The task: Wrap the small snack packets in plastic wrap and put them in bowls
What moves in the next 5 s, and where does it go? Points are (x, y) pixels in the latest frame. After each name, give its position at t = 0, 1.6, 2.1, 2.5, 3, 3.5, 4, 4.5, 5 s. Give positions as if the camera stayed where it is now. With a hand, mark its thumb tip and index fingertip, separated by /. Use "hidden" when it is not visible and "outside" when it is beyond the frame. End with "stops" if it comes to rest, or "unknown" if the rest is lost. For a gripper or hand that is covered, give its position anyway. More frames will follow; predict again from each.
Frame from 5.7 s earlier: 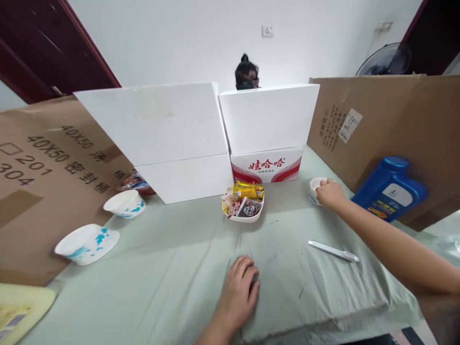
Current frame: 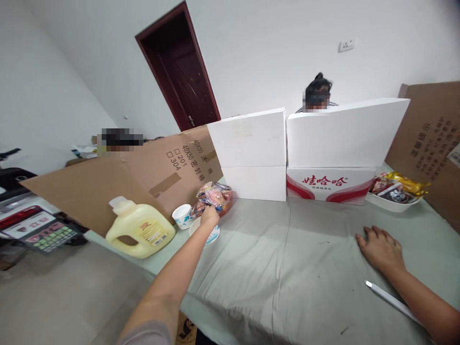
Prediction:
pink translucent bowl: (216, 204) (253, 224) (247, 227) (244, 214) (253, 200) (282, 200) (312, 202) (327, 209) (326, 215)
bunch of wrapped snack packets: (213, 196) (252, 216) (246, 220) (231, 227) (242, 220) (247, 221) stops
left hand: (221, 210)/(217, 207) (249, 201)/(241, 200) (244, 216)/(235, 198) unknown
right hand: (358, 235)/(364, 229) (288, 230)/(289, 225) (261, 224)/(267, 214) (241, 216)/(249, 195) (255, 209)/(258, 187) (283, 208)/(294, 189) (312, 209)/(330, 194) (339, 213)/(355, 209) (344, 218)/(351, 223)

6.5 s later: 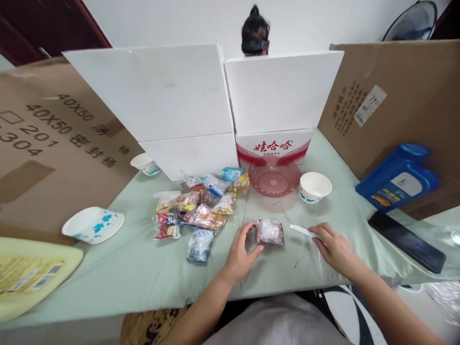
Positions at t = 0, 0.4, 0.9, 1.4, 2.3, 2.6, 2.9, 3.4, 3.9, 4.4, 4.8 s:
white utility knife: (309, 234) (299, 237) (318, 236) stops
red-brown snack packets: (270, 232) (265, 234) (261, 234) (263, 230) (261, 235) (259, 235) (263, 233) (268, 220) (271, 182) (275, 182) (275, 182)
clear plastic wrap sheet: (270, 232) (263, 235) (260, 235) (268, 231) (260, 247) stops
left hand: (258, 246)/(252, 224) (257, 250)/(257, 234) (253, 226)/(256, 224) (239, 225)/(240, 219) (246, 258)/(248, 244) (246, 260)/(241, 235) (246, 260)/(240, 236) (246, 260)/(240, 237) (246, 259)/(241, 242) (242, 267)/(240, 259) (256, 260)/(257, 237)
right hand: (315, 238)/(307, 231) (308, 238)/(299, 233) (265, 246)/(261, 223) (309, 228)/(307, 225) (269, 246)/(263, 231) (263, 244)/(254, 225) (270, 218)/(266, 207) (268, 228)/(257, 211) (266, 178)/(267, 163) (275, 292)/(263, 254) (282, 310)/(264, 268)

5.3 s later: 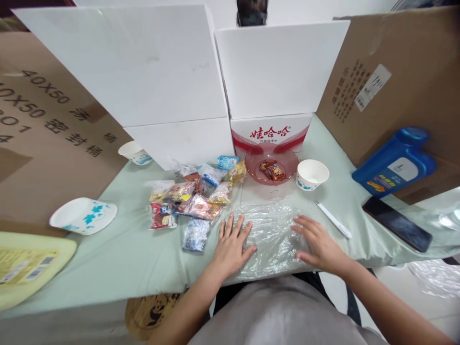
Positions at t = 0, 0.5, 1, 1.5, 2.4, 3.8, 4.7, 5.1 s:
clear plastic wrap sheet: (267, 240) (262, 240) (266, 234) (264, 238) (262, 231) (264, 231) (268, 225) (266, 226)
left hand: (252, 245)/(252, 223) (245, 255)/(244, 249) (234, 250)/(229, 248) (232, 234)/(225, 227) (226, 230)/(231, 223) (247, 261)/(248, 237) (227, 240)/(231, 240) (227, 224)/(228, 224)
right hand: (294, 254)/(289, 229) (293, 265)/(292, 268) (299, 244)/(299, 238) (296, 228)/(294, 225) (293, 207)/(288, 204) (295, 265)/(286, 229) (313, 231)/(306, 230) (301, 216)/(299, 215)

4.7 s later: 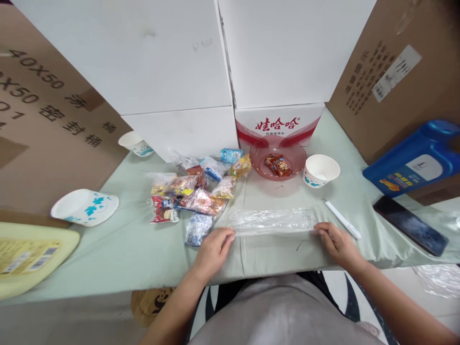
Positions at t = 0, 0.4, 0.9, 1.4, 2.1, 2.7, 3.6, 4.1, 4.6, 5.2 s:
clear plastic wrap sheet: (273, 222) (270, 223) (272, 224) (284, 236) (271, 226) (262, 228) (269, 222) (268, 222) (264, 220) hidden
left hand: (230, 236)/(234, 236) (230, 220)/(232, 220) (252, 230)/(257, 224) (275, 261)/(286, 250) (268, 256)/(276, 257) (255, 235)/(264, 231) (256, 234)/(266, 238) (255, 233)/(268, 228) (257, 231)/(266, 231) (251, 226)/(259, 226)
right hand: (320, 230)/(313, 229) (307, 214)/(305, 212) (309, 216)/(311, 220) (302, 243)/(302, 245) (256, 204)/(255, 200) (259, 223)/(251, 217) (276, 234)/(270, 235) (267, 213)/(268, 214) (269, 229)/(263, 226) (309, 172)/(309, 175)

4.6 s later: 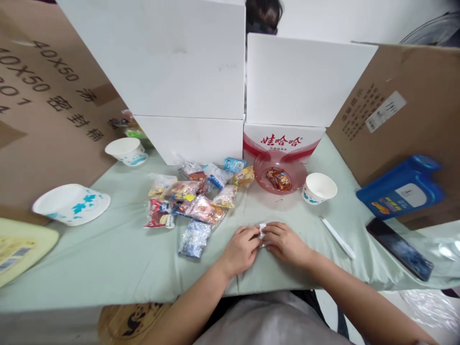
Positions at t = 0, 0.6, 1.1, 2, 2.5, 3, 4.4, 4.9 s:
white utility knife: (339, 238) (339, 238) (339, 238) (272, 257) (312, 240) (320, 245) stops
blue snack packet in plastic wrap: (195, 240) (195, 240) (200, 233) (262, 244) (263, 245) (258, 243) (254, 248) (265, 245)
left hand: (255, 244)/(264, 244) (250, 238)/(258, 239) (220, 238)/(218, 227) (260, 258)/(258, 232) (258, 253)/(260, 249) (260, 256)/(260, 245) (240, 238)/(239, 242) (233, 239)/(237, 237)
right hand: (267, 243)/(262, 240) (308, 188)/(308, 192) (324, 217)/(325, 213) (283, 262)/(272, 254) (312, 241)/(308, 236) (263, 257)/(255, 252) (254, 260)/(252, 243) (281, 251)/(285, 254)

